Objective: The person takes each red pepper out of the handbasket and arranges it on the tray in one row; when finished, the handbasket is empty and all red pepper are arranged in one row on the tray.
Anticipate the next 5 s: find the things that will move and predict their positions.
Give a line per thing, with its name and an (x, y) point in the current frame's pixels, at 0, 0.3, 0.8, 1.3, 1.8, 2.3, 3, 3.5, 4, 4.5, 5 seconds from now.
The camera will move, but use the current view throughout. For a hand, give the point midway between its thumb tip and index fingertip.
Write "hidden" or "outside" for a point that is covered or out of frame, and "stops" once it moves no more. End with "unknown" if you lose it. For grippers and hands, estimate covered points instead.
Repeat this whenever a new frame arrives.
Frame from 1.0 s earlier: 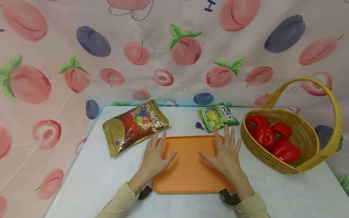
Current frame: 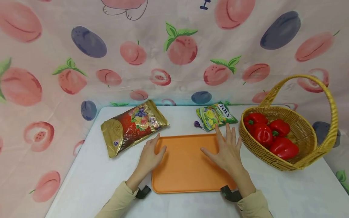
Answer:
right hand: (210, 137) (211, 136) (212, 135) (215, 134) (223, 125) (237, 118) (254, 112) (256, 110) (257, 109) (257, 110) (256, 112)

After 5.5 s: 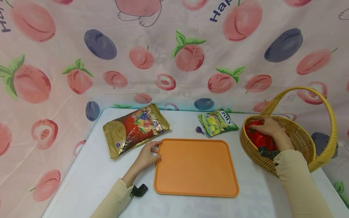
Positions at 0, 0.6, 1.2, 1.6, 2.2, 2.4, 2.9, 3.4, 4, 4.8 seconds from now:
red bell pepper: (255, 128) (255, 128) (257, 125) (260, 123) (258, 121) (257, 121) (254, 119) (250, 120) (242, 120) (227, 122)
right hand: (257, 122) (258, 122) (263, 118) (266, 116) (264, 115) (264, 115) (262, 114) (257, 114) (249, 114) (233, 117)

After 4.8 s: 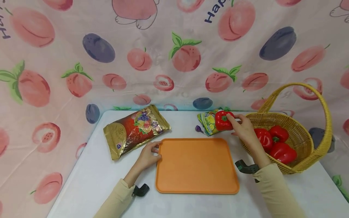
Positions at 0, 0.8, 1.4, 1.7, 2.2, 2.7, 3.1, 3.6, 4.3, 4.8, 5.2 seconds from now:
red bell pepper: (225, 121) (207, 126) (195, 131) (191, 134) (183, 137) (177, 140) (173, 141) stops
right hand: (230, 116) (213, 121) (201, 127) (196, 129) (189, 133) (182, 135) (179, 136) (178, 136) (178, 136) (185, 132) (194, 126)

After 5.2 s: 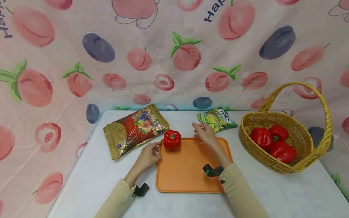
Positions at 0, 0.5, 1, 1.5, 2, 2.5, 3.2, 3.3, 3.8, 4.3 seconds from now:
right hand: (195, 125) (203, 124) (215, 121) (226, 120) (235, 117) (247, 112) (258, 115) (259, 116) (260, 124) (257, 129)

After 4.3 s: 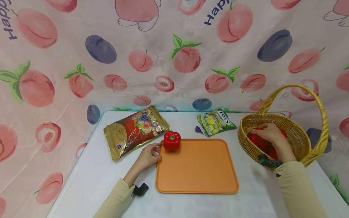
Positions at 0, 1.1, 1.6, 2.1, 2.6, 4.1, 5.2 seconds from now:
red bell pepper: (258, 137) (255, 129) (255, 128) (255, 126) (251, 122) (218, 125) (194, 138)
right hand: (256, 130) (258, 120) (257, 122) (260, 118) (257, 116) (222, 122) (198, 137)

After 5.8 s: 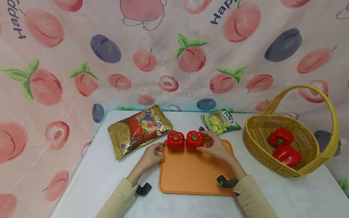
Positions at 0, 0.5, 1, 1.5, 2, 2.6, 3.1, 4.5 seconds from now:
right hand: (199, 140) (198, 141) (198, 141) (200, 139) (211, 133) (227, 127) (240, 122) (264, 116)

